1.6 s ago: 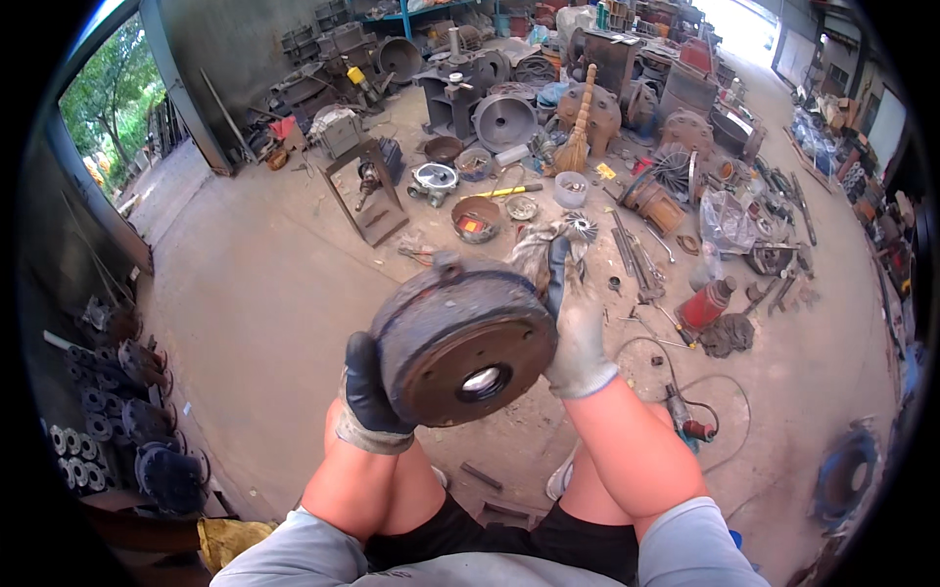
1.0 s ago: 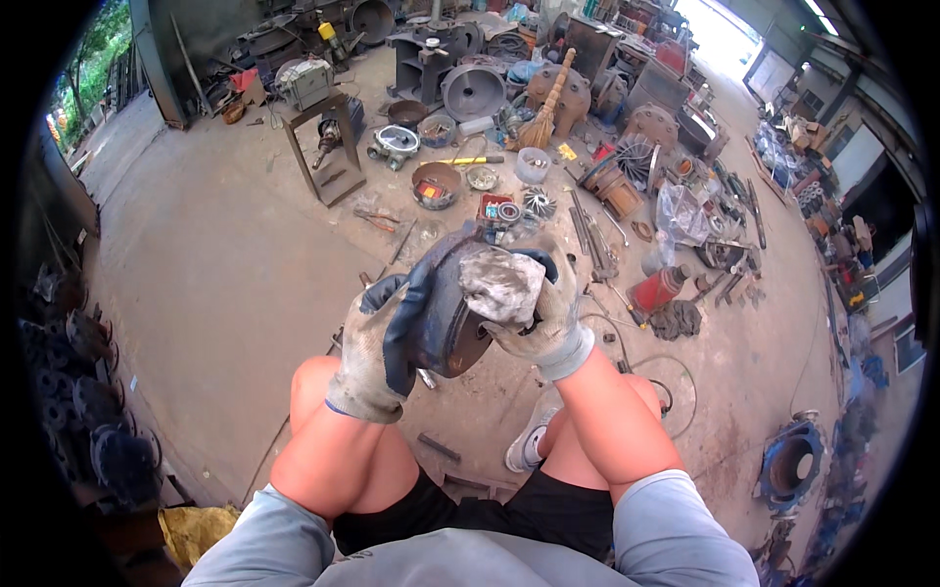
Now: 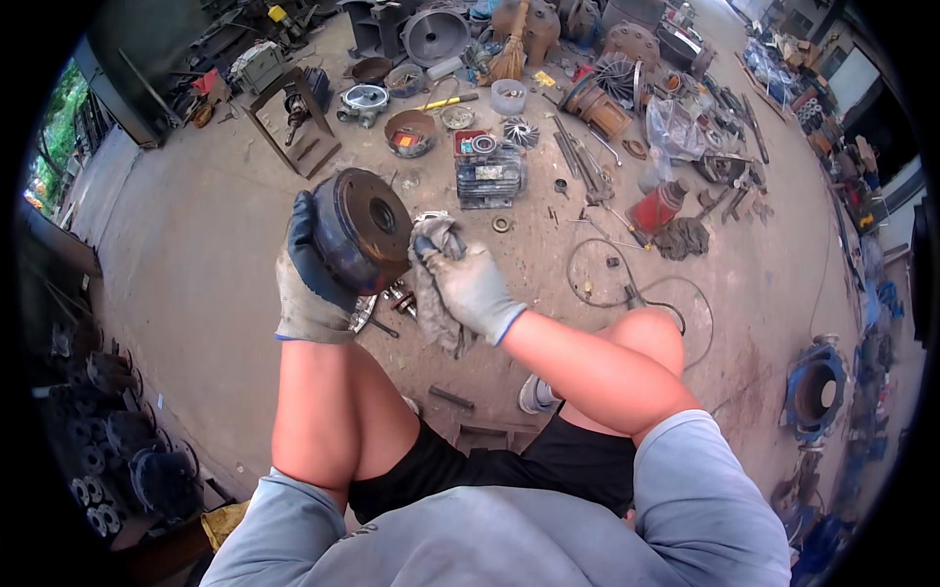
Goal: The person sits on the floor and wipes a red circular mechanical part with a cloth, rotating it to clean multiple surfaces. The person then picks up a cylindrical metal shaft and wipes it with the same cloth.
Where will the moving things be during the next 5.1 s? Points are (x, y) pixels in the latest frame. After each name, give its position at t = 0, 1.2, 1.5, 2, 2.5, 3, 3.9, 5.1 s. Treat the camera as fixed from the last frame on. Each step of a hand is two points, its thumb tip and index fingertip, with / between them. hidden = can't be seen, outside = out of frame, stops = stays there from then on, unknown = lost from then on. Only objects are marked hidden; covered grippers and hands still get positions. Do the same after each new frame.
round metal motor end cover with red interior: (361, 230) (411, 254) (429, 244) (428, 196) (338, 242) (313, 244) (366, 249) (204, 269)
dirty grey cloth rag: (436, 286) (484, 331) (467, 333) (504, 183) (419, 223) (573, 191) (419, 275) (639, 177)
left hand: (307, 198)/(338, 184) (331, 219)/(373, 204) (330, 201)/(393, 181) (330, 188)/(356, 180) (250, 248)/(331, 193) (185, 265)/(259, 179) (309, 269)/(368, 202) (193, 262)/(253, 214)
right hand: (423, 249)/(425, 235) (459, 249)/(444, 249) (489, 186)/(442, 189) (462, 172)/(455, 149) (416, 212)/(398, 162) (572, 107)/(544, 83) (427, 269)/(419, 253) (625, 124)/(618, 109)

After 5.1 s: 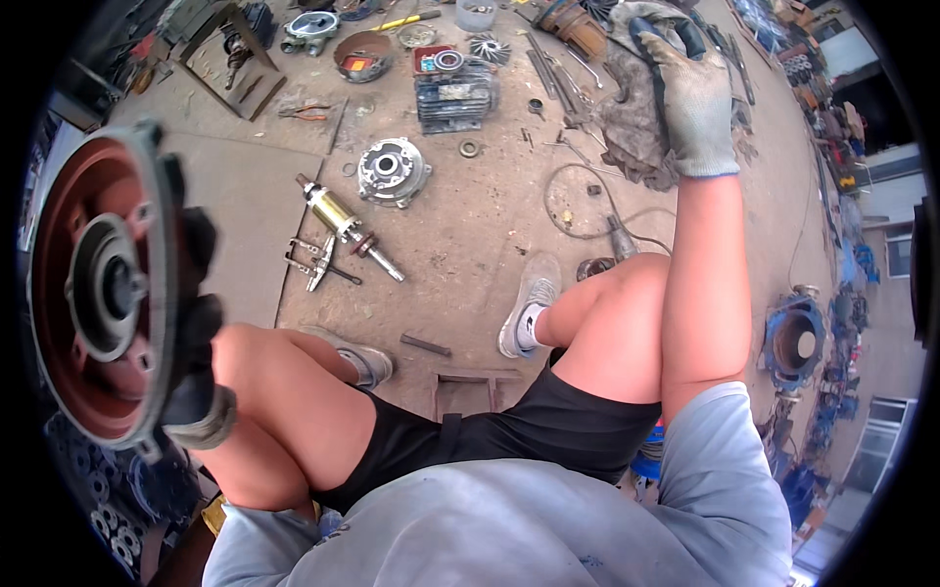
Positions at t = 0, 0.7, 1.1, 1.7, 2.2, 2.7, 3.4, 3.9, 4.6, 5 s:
round metal motor end cover with red interior: (106, 286) (94, 300) (94, 292) (151, 244) (207, 205) (228, 205) (316, 284) (318, 255) (244, 391) (245, 387)
dirty grey cloth rag: (639, 103) (471, 263) (436, 276) (449, 264) stops
small silver open-end wrench: (582, 153) (582, 153) (582, 153) (582, 153) (582, 153) (585, 147) (633, 178) (766, 266) (169, 581) (135, 522)
left hand: (92, 283)/(152, 192) (86, 296)/(131, 229) (87, 270)/(136, 202) (200, 181)/(254, 145) (265, 181)/(287, 184) (266, 196)/(286, 202) (227, 263)/(261, 223) (245, 314)/(280, 219) (237, 444)/(236, 352) (233, 443)/(235, 350)
right hand: (647, 37)/(637, 18) (449, 255)/(458, 250) (411, 267)/(428, 235) (644, 197)/(657, 196) (596, 174)/(603, 166) (586, 159)/(586, 159) (631, 191)/(623, 185) (730, 264)/(720, 209) (264, 501)/(206, 467) (221, 436)/(178, 403)

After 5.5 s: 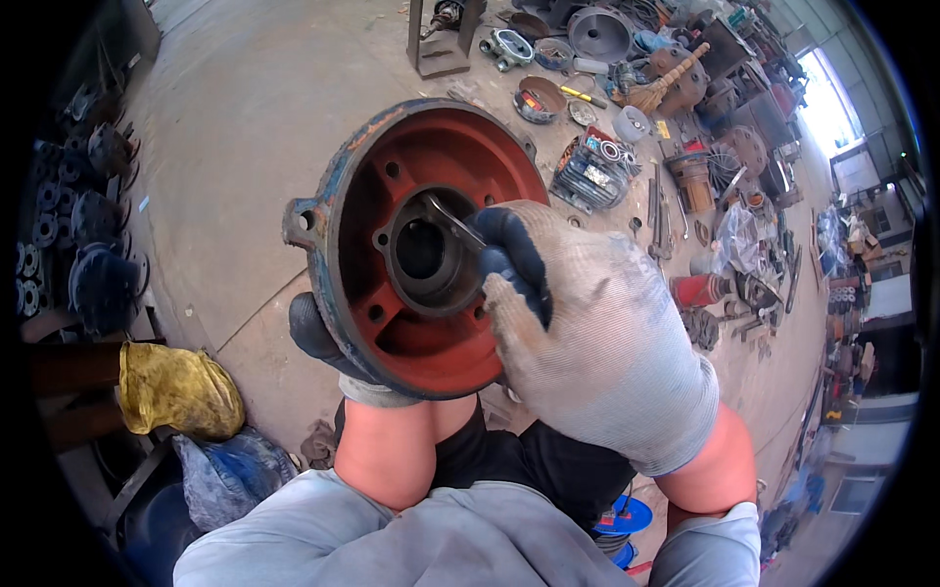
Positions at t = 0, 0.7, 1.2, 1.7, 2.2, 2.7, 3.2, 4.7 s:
round metal motor end cover with red interior: (426, 249) (416, 251) (400, 251) hidden hidden hidden hidden (427, 301)
dirty grey cloth rag: (511, 298) (511, 298) (511, 298) (511, 298) (511, 298) (511, 298) (511, 298) (532, 289)
small silver open-end wrench: (463, 227) (459, 239) (694, 189) (666, 181) (654, 181) (593, 243) (568, 267) hidden
left hand: (360, 289)/(410, 216) (333, 290)/(383, 209) (341, 280)/(395, 214) unknown
right hand: (509, 284)/(499, 235) (487, 316)/(481, 260) (713, 221)/(688, 150) (692, 176)/(655, 172) (655, 191)/(634, 193) (531, 343)/(533, 344) (543, 290)/(561, 276) (584, 361)/(550, 286)

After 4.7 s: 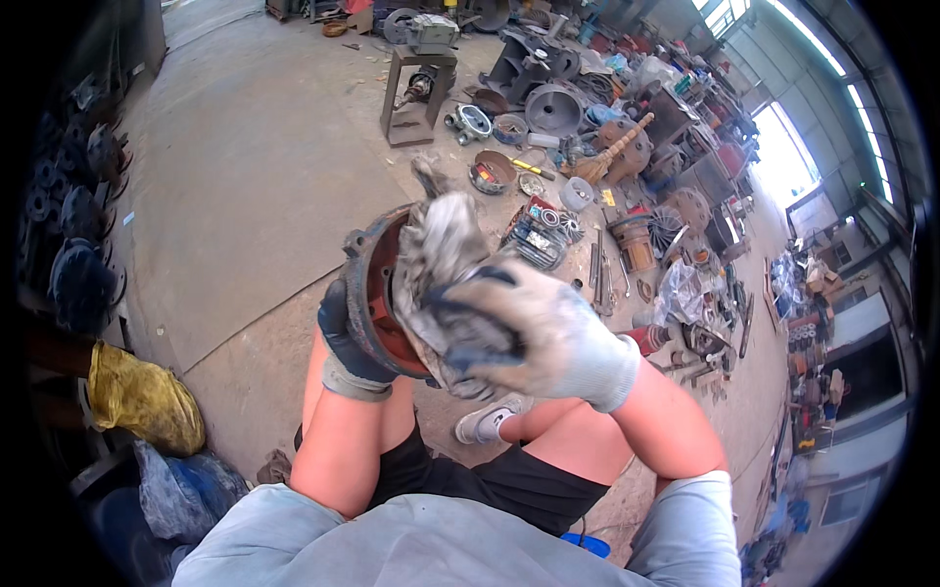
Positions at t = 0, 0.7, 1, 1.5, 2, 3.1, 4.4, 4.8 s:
round metal motor end cover with red interior: (385, 293) (405, 302) (409, 299) (415, 304) (461, 345) (431, 291) (393, 275) (403, 286)
dirty grey cloth rag: (444, 271) (446, 260) (456, 281) (450, 357) (497, 407) (537, 324) (445, 282) (448, 288)
left hand: (325, 279)/(422, 222) (344, 277)/(436, 236) (358, 277)/(433, 248) (369, 295)/(435, 258) (429, 330)/(489, 301) (438, 305)/(422, 242) (339, 263)/(400, 233) (375, 285)/(422, 232)
right hand: (491, 342)/(461, 282) (461, 356)/(445, 329) (440, 354)/(432, 335) (451, 369)/(447, 341) (477, 392)/(475, 375) (570, 314)/(545, 285) (440, 310)/(431, 272) (433, 282)/(440, 230)

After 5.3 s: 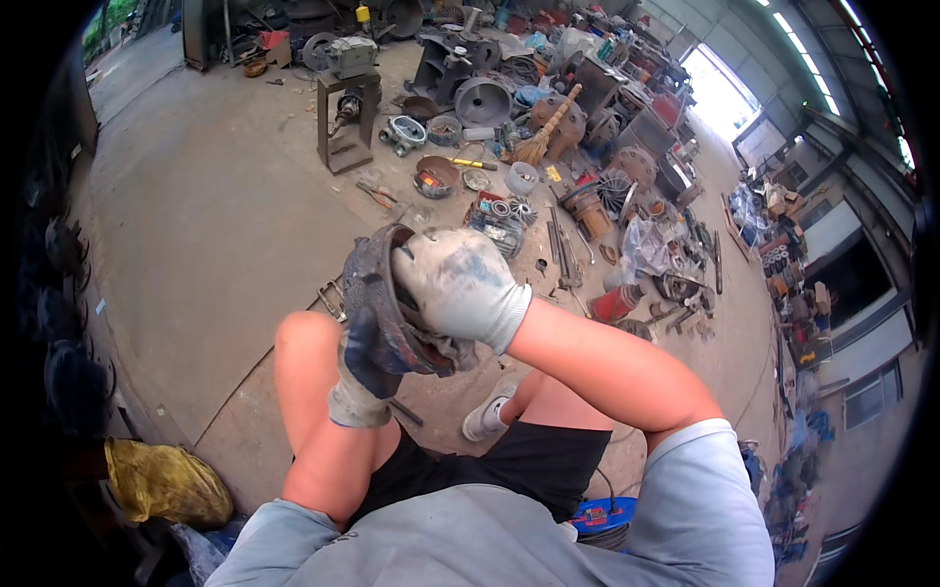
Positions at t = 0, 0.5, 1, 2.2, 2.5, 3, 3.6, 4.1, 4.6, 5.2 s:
round metal motor end cover with red interior: (385, 301) (419, 305) (385, 321) (433, 311) (434, 315) (424, 318) (438, 322) (445, 327) (432, 331) (447, 319)
dirty grey cloth rag: (433, 326) (475, 353) (507, 314) (457, 325) (450, 344) (475, 341) (458, 327) (470, 347) (460, 358) (574, 274)
left hand: (357, 304)/(392, 247) (435, 322)/(392, 256) (323, 319)/(357, 276) (401, 300)/(426, 283) (419, 304)/(421, 288) (424, 309)/(435, 299) (404, 303)/(431, 291) (417, 302)/(454, 299) (408, 317)/(431, 307) (412, 296)/(423, 270)
right hand: (411, 292)/(416, 270) (437, 316)/(430, 307) (541, 306)/(524, 266) (449, 336)/(452, 305) (462, 344)/(458, 321) (475, 345)/(480, 317) (472, 364)/(463, 350) (462, 357)/(456, 329) (479, 374)/(460, 360) (605, 275)/(590, 238)

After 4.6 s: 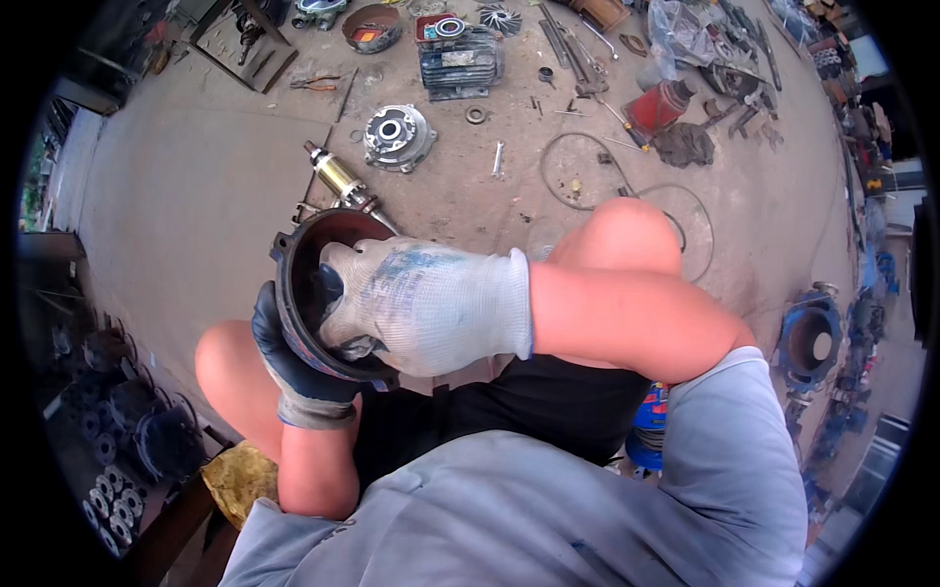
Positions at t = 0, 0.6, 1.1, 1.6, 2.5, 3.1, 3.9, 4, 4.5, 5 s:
round metal motor end cover with red interior: (320, 293) (283, 312) (242, 295) (296, 287) (282, 298) (289, 305) (312, 290) (322, 289) (317, 307) (283, 326)
dirty grey cloth rag: (350, 340) (500, 121) (424, 190) (374, 295) (409, 220) (350, 306) (380, 277) (383, 279) (355, 274) (547, 98)
left hand: (272, 299)/(310, 256) (207, 325)/(236, 245) (165, 352)/(194, 238) (228, 305)/(279, 223) (190, 323)/(208, 271) (251, 317)/(267, 273) (258, 299)/(295, 238) (264, 290)/(303, 235) (248, 305)/(289, 244) (199, 353)/(226, 283)
right hand: (388, 353)/(351, 343) (575, 108)/(522, 26) (471, 221)/(434, 81) (410, 317)/(371, 272) (458, 241)/(414, 126) (394, 343)/(358, 326) (416, 313)/(394, 299) (424, 306)/(402, 291) (399, 292)/(361, 279) (598, 80)/(575, 48)

